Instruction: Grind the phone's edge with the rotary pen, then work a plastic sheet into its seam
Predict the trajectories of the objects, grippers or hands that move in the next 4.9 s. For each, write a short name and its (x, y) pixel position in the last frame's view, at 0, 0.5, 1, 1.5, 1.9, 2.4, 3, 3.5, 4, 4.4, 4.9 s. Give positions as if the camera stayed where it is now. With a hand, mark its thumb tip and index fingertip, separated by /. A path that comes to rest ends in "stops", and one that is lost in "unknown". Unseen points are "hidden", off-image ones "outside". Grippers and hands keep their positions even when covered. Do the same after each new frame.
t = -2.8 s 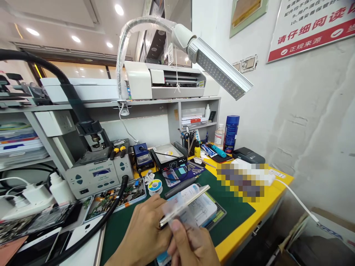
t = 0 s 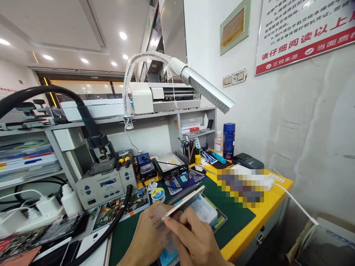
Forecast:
white smartphone with gold edge: (183, 202) (183, 203) (183, 203) (182, 205) (184, 205) (183, 205) (182, 205) (181, 204) (182, 205) (186, 215) (186, 215)
clear plastic pry sheet: (163, 225) (172, 222) (179, 214) (189, 198) (192, 196) (191, 196) (211, 187) (217, 189) (214, 196) (218, 194) (214, 193)
left hand: (175, 219)/(172, 230) (173, 215)/(169, 230) (176, 212)/(170, 231) (180, 212)/(180, 224) (180, 212)/(179, 227) (180, 212)/(178, 228) (180, 211)/(178, 222) (179, 211)/(177, 220) (179, 213)/(180, 217) (182, 222)/(185, 214) (180, 223)/(184, 214)
right hand: (181, 228)/(166, 219) (188, 222)/(177, 211) (192, 220)/(180, 208) (189, 198)/(192, 223) (185, 200)/(187, 229) (182, 201)/(185, 233) (202, 192)/(208, 217) (211, 191)/(208, 202) (214, 184)/(212, 196) (219, 184)/(215, 191) (219, 184)/(215, 190)

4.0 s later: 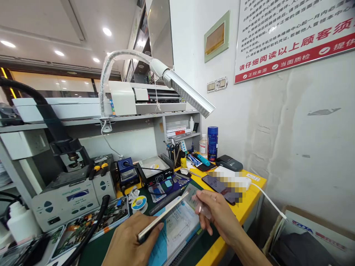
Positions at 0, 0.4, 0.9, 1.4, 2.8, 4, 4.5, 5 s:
white smartphone with gold edge: (164, 214) (168, 224) (168, 224) (168, 224) (169, 226) (165, 228) (169, 225) (169, 225)
clear plastic pry sheet: (197, 200) (201, 199) (197, 197) (193, 194) (187, 199) (177, 209) (177, 218) (190, 230)
left hand: (160, 223)/(162, 227) (163, 233)/(166, 224) (161, 233)/(166, 223) (162, 233)/(166, 225) (157, 238)/(165, 226) stops
right hand: (196, 188)/(194, 201) (201, 188)/(199, 195) (201, 189)/(198, 194) (196, 189)/(193, 196) (191, 198)/(186, 197) (182, 214)/(176, 210) (186, 227)/(179, 214) (198, 246)/(190, 230)

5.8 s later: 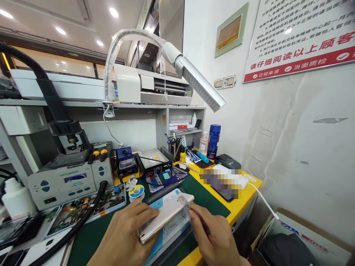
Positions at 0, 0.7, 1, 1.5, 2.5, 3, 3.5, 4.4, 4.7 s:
clear plastic pry sheet: (186, 203) (181, 200) (187, 213) (180, 199) (180, 193) (195, 213) (196, 202) (189, 214) (181, 228)
right hand: (193, 215)/(187, 204) (187, 210)/(181, 201) (193, 220)/(187, 210) (185, 206)/(179, 200) (184, 200)/(178, 196) (200, 220)/(194, 213) (195, 199)/(191, 200) (191, 200)/(187, 206) (187, 210)/(186, 223)

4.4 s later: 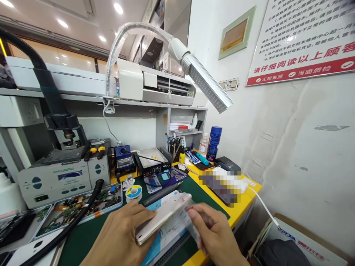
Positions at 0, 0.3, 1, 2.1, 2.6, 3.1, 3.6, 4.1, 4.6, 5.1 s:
white smartphone with gold edge: (164, 216) (163, 215) (164, 219) (163, 219) (153, 200) (142, 201) (141, 197) (137, 200) (140, 194) (155, 182)
clear plastic pry sheet: (189, 217) (180, 233) (189, 236) (198, 219) (202, 214) (201, 197) (168, 174) (169, 178) (168, 175) (178, 168)
left hand: (155, 224)/(162, 220) (155, 222)/(162, 221) (151, 231)/(158, 222) (155, 228)/(161, 219) (151, 207)/(149, 204) (140, 194)/(130, 207) (126, 191)/(124, 203) (125, 192)/(122, 206) (124, 184)/(140, 196) (137, 189)/(135, 178)
right hand: (192, 204)/(187, 209) (187, 214)/(186, 227) (193, 220)/(194, 237) (202, 206)/(199, 228) (205, 210)/(200, 222) (203, 199)/(200, 179) (167, 200)/(159, 179) (162, 202)/(158, 187) (162, 193)/(159, 184) (174, 181)/(170, 176)

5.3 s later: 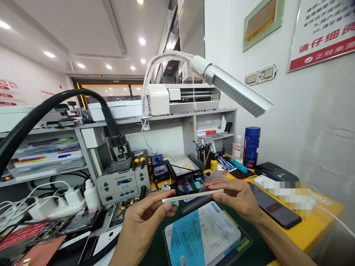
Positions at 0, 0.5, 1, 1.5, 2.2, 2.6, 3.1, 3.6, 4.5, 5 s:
white smartphone with gold edge: (192, 195) (192, 196) (194, 194) (191, 197) (189, 219) (182, 204) (170, 230) (161, 231) (161, 224) (159, 231)
clear plastic pry sheet: (215, 181) (213, 181) (214, 179) (211, 180) (201, 195) (196, 191) (186, 213) (174, 180) (139, 187) (136, 198)
left hand: (175, 202)/(173, 193) (174, 205)/(172, 196) (172, 203)/(174, 192) (168, 200)/(174, 196) (166, 199)/(172, 205) (160, 186)/(156, 177) (153, 185)/(160, 200) (152, 186)/(160, 206) (153, 185)/(159, 203) (154, 183)/(161, 203)
right hand: (212, 195)/(208, 188) (213, 198)/(206, 188) (212, 193)/(208, 186) (211, 197)/(207, 195) (212, 213)/(211, 215) (200, 210)/(196, 210) (194, 240)/(185, 224) (177, 190)/(176, 159) (146, 185)/(152, 188) (147, 194)/(150, 197)

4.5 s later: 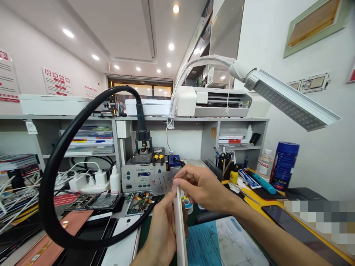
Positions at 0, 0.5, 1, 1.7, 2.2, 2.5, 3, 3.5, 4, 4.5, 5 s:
white smartphone with gold edge: (180, 225) (180, 231) (178, 237) (179, 232) (180, 232) (180, 233) (180, 233) (181, 235) (182, 239) (183, 246) (186, 251)
clear plastic pry sheet: (165, 183) (163, 193) (158, 224) (165, 262) (165, 265) (165, 265) (165, 264) (166, 256) (169, 243) (173, 223) (182, 189)
left hand: (174, 184)/(180, 203) (178, 182)/(183, 204) (175, 181)/(182, 203) (177, 184)/(177, 205) (178, 184)/(182, 203) (179, 185)/(182, 205) (178, 186)/(178, 208) (179, 188)/(184, 207) (181, 186)/(188, 210) (185, 190)/(189, 208) (192, 195)/(195, 198)
right hand: (173, 182)/(177, 186) (173, 190)/(175, 194) (171, 229)/(179, 223) outside outside outside outside (179, 262)/(188, 261) (182, 247)/(191, 249) (184, 229)/(190, 231) (191, 203)/(193, 203)

